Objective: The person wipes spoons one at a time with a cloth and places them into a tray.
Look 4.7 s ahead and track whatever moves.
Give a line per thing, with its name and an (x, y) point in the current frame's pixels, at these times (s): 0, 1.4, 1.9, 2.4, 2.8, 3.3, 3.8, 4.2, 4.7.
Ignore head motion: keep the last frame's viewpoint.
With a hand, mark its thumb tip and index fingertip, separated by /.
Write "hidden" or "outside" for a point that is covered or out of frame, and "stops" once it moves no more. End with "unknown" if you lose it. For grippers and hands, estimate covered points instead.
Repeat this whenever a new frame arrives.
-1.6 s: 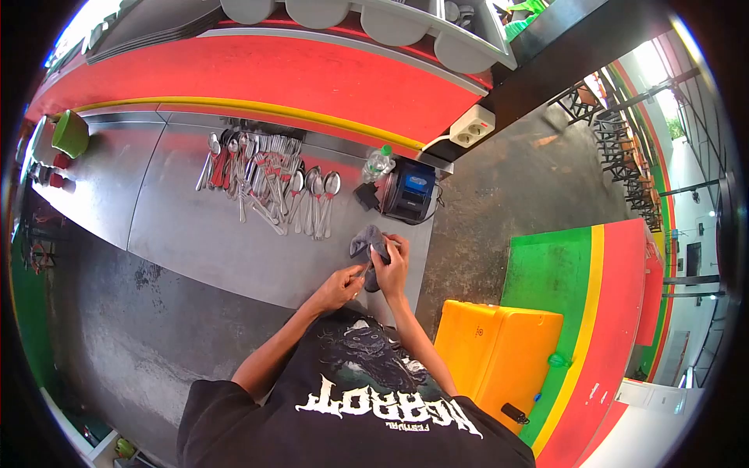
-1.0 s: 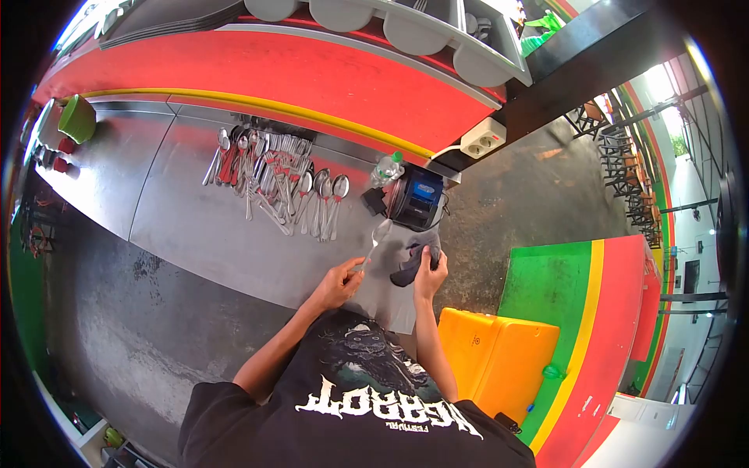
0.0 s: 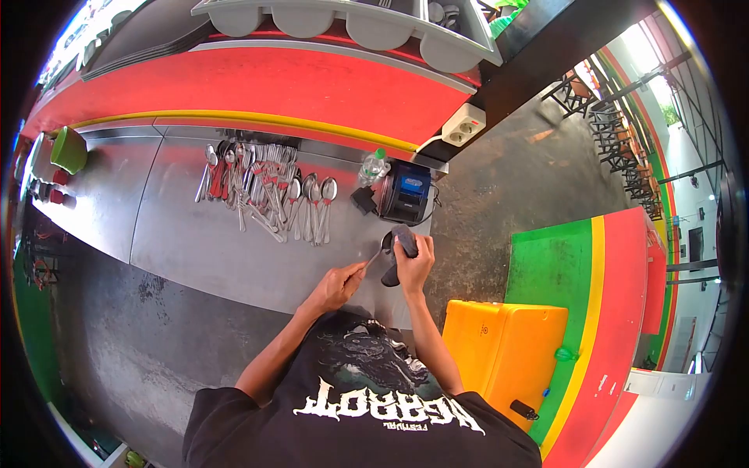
grey and pink cloth: (399, 252) (393, 280) (382, 287) (406, 274) (424, 259) (423, 269) (379, 280) (406, 273) (414, 269)
metal spoon: (377, 254) (397, 241) (392, 247) (387, 271) (397, 292) (382, 246) (402, 250) (387, 279) (381, 282)
left hand: (362, 274)/(366, 265) (368, 271)/(374, 280) (366, 278)/(367, 286) (368, 292)/(360, 302) (363, 305)/(357, 317) (359, 278)/(360, 292) (369, 287)/(367, 289) (372, 293)/(367, 298) (359, 301)/(352, 311)
right hand: (400, 239)/(410, 236) (390, 265)/(396, 260) (378, 271)/(386, 261) (408, 253)/(417, 244) (429, 243)/(431, 243) (442, 244)/(438, 249) (377, 264)/(386, 256) (410, 246)/(419, 243) (414, 241)/(417, 244)

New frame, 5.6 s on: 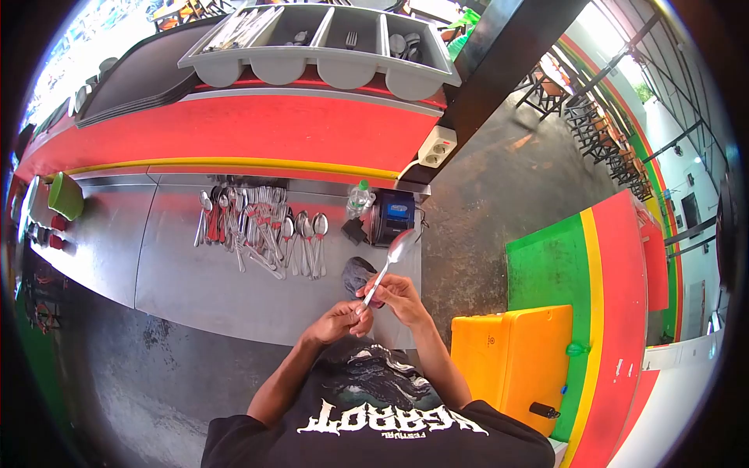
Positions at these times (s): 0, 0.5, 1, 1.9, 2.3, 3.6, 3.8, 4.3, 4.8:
grey and pink cloth: (359, 277) (359, 277) (359, 277) (359, 287) (354, 280) (357, 295) (356, 293) (381, 272) (418, 249)
metal spoon: (384, 269) (388, 228) (428, 71) hidden hidden hidden hidden hidden hidden
metal spoon: (320, 243) (320, 243) (320, 243) (320, 243) (320, 243) (368, 271) (368, 270) (364, 291) (363, 280)
left hand: (359, 308)/(362, 323) (385, 276)/(383, 278) (430, 101)/(422, 122) (329, 300)/(321, 298) (320, 266)/(311, 263) (339, 307)/(347, 305) (342, 304)/(346, 303) (348, 311)/(356, 307) (348, 308)/(355, 307)
right hand: (378, 288)/(369, 288) (392, 253)/(389, 252) (435, 88)/(423, 94) (360, 317)/(367, 286) (350, 302)/(357, 270) (361, 306)/(364, 287) (359, 303)/(364, 285) (379, 283)/(390, 266) (419, 251)/(431, 245)

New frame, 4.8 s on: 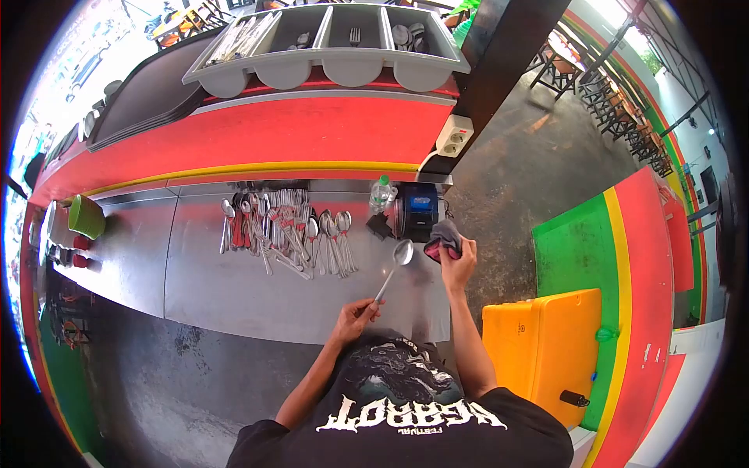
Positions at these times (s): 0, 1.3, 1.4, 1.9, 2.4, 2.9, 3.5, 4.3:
grey and pink cloth: (442, 242) (422, 270) (425, 268) (454, 267) (413, 304) (412, 287) (401, 296) (449, 263)
metal spoon: (390, 276) (402, 289) (403, 287) (405, 272) (426, 289) (399, 261) (411, 271) (409, 295)
left hand: (375, 305)/(383, 303) (390, 309)/(397, 304) (388, 310)/(396, 304) (390, 304)/(398, 299) (395, 320)/(392, 329) (389, 296)/(392, 303) (382, 307)/(387, 307) (387, 319)/(391, 324)
right hand: (444, 244)/(456, 237) (424, 276)/(430, 262) (426, 272)/(432, 259) (460, 258)/(459, 256) (417, 294)/(411, 288) (409, 277)/(411, 277) (398, 287)/(404, 277) (451, 250)/(459, 246)

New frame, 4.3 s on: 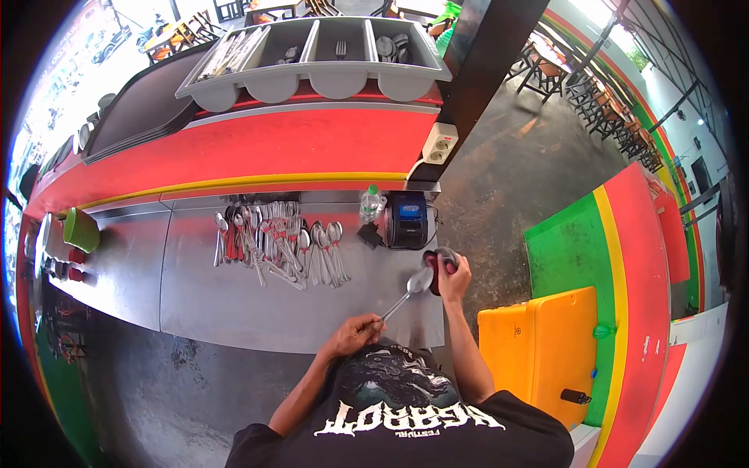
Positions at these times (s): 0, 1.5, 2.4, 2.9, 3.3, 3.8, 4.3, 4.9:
grey and pink cloth: (439, 268) (442, 273) (398, 292) (398, 292) (398, 292) (398, 292) (398, 292) (388, 275)
metal spoon: (400, 301) (407, 305) (408, 175) (403, 25) (405, 29) hidden hidden hidden
left hand: (380, 325)/(384, 330) (384, 324)/(387, 330) (391, 227)/(396, 225) (402, 49)/(397, 52) (398, 54)/(398, 53) (399, 47)/(395, 49) (353, 278)/(350, 275) (348, 262)/(338, 263)
right hand: (441, 255)/(449, 251) (440, 265)/(449, 263) (402, 198)/(397, 197) (401, 33)/(406, 42) (403, 39)/(411, 49) (409, 29)/(415, 39) (401, 259)/(406, 249) (390, 288)/(399, 267)

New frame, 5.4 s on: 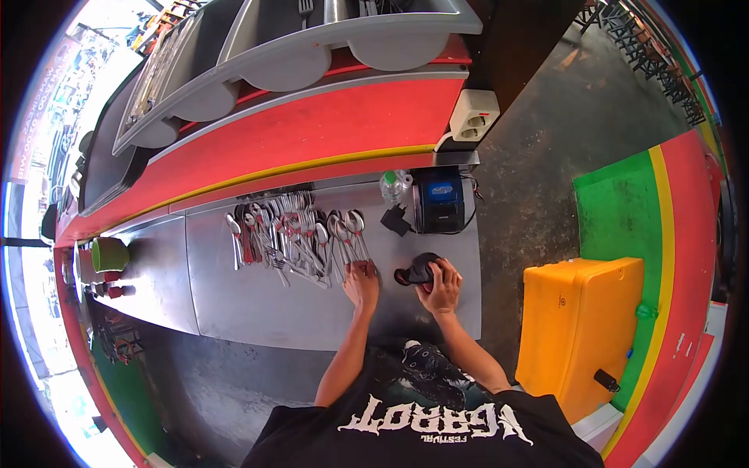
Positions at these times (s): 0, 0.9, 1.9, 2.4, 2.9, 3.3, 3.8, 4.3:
grey and pink cloth: (419, 270) (427, 279) (496, 286) (526, 272) (483, 343) (478, 301) (516, 289) (471, 340)
metal spoon: (360, 239) (385, 266) (491, 322) (482, 315) (466, 310) (475, 333) (491, 310) (450, 303)
left hand: (370, 263)/(365, 266) (385, 292)/(388, 295) (493, 348)/(493, 344) (494, 344)/(494, 339) (479, 350)/(478, 342) (482, 361)/(483, 353) (492, 347)/(501, 341) (465, 351)/(475, 350)
right hand: (420, 285)/(432, 263) (434, 284)/(443, 265) (505, 285)/(505, 269) (529, 277)/(527, 255) (492, 339)/(481, 331) (486, 299)/(484, 283) (524, 274)/(506, 277) (473, 340)/(459, 332)

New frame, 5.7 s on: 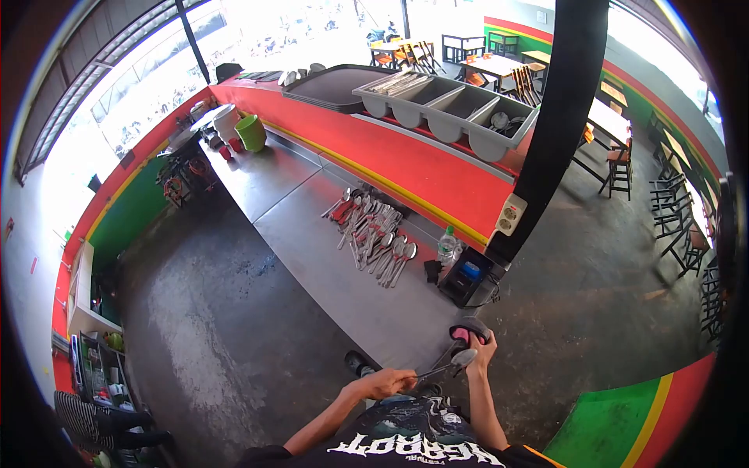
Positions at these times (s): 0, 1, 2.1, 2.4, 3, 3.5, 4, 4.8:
grey and pink cloth: (467, 336) (440, 351) (402, 321) stops
metal spoon: (441, 369) (430, 363) (426, 322) (448, 313) (487, 262) (507, 123) hidden hidden
left hand: (408, 384)/(410, 384) (420, 373)/(419, 373) (411, 352)/(414, 366) (429, 353)/(428, 364) (465, 294)/(468, 304) (499, 138)/(494, 150) (488, 115)/(481, 117) (489, 111)/(486, 113)
right hand: (471, 331)/(476, 328) (452, 355)/(459, 341) (437, 350)/(425, 334) (448, 351)/(438, 341) (474, 284)/(472, 283) (498, 133)/(498, 135) (491, 118)/(499, 107) (495, 116)/(495, 114)

